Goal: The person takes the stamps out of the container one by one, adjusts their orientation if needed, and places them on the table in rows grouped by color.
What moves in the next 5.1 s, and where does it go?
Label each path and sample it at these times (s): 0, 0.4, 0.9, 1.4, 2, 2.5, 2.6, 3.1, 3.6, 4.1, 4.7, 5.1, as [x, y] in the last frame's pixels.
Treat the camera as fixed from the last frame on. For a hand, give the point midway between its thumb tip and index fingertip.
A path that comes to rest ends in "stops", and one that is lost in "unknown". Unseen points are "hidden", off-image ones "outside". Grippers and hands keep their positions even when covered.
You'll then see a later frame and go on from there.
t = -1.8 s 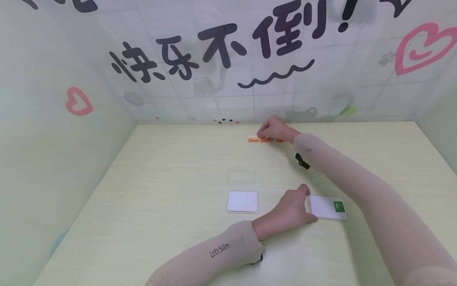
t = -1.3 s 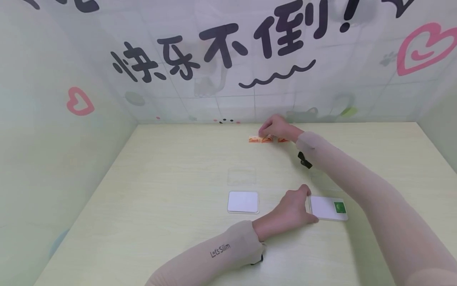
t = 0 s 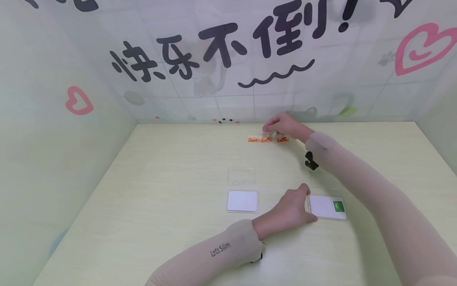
right hand: [257, 130] [258, 129] [261, 129] [266, 129] [277, 130] [286, 132] [286, 133] [292, 139] [300, 147] [307, 155] [316, 162] [322, 166]

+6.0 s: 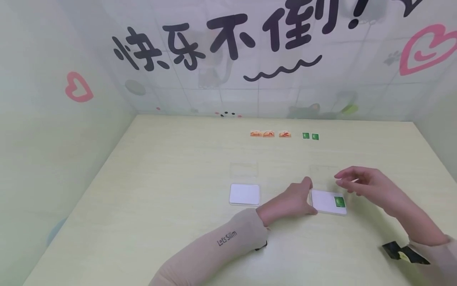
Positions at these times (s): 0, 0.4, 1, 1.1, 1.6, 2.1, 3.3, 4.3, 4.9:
right hand: [330, 181] [333, 187] [332, 194] [332, 195] [336, 200] [336, 201] [337, 198] [339, 197] [343, 195]

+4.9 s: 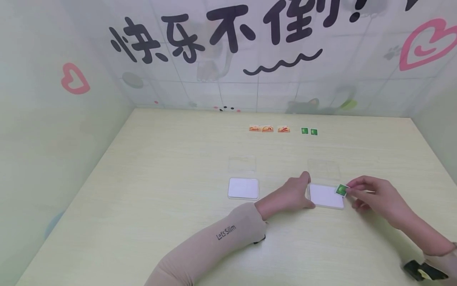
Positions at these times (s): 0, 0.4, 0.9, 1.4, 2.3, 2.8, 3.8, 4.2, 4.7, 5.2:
green stamp: [342, 190] [343, 189] [345, 186] [344, 180] [346, 169] [347, 163] [344, 157] [342, 155] [341, 152] [340, 150]
right hand: [341, 190] [342, 189] [344, 185] [343, 178] [342, 168] [342, 163] [340, 155] [340, 152] [337, 151] [334, 148]

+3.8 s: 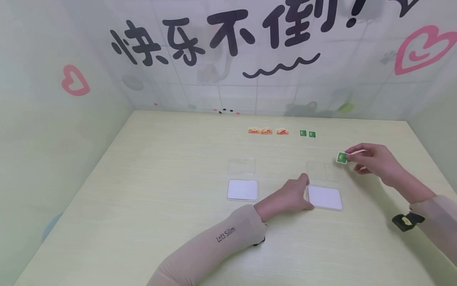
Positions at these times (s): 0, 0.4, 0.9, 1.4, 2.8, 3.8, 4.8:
green stamp: [342, 158] [340, 157] [338, 154] [337, 151] [333, 144] [332, 140] [329, 138]
right hand: [338, 157] [338, 154] [335, 152] [332, 150] [328, 142] [327, 138] [325, 136]

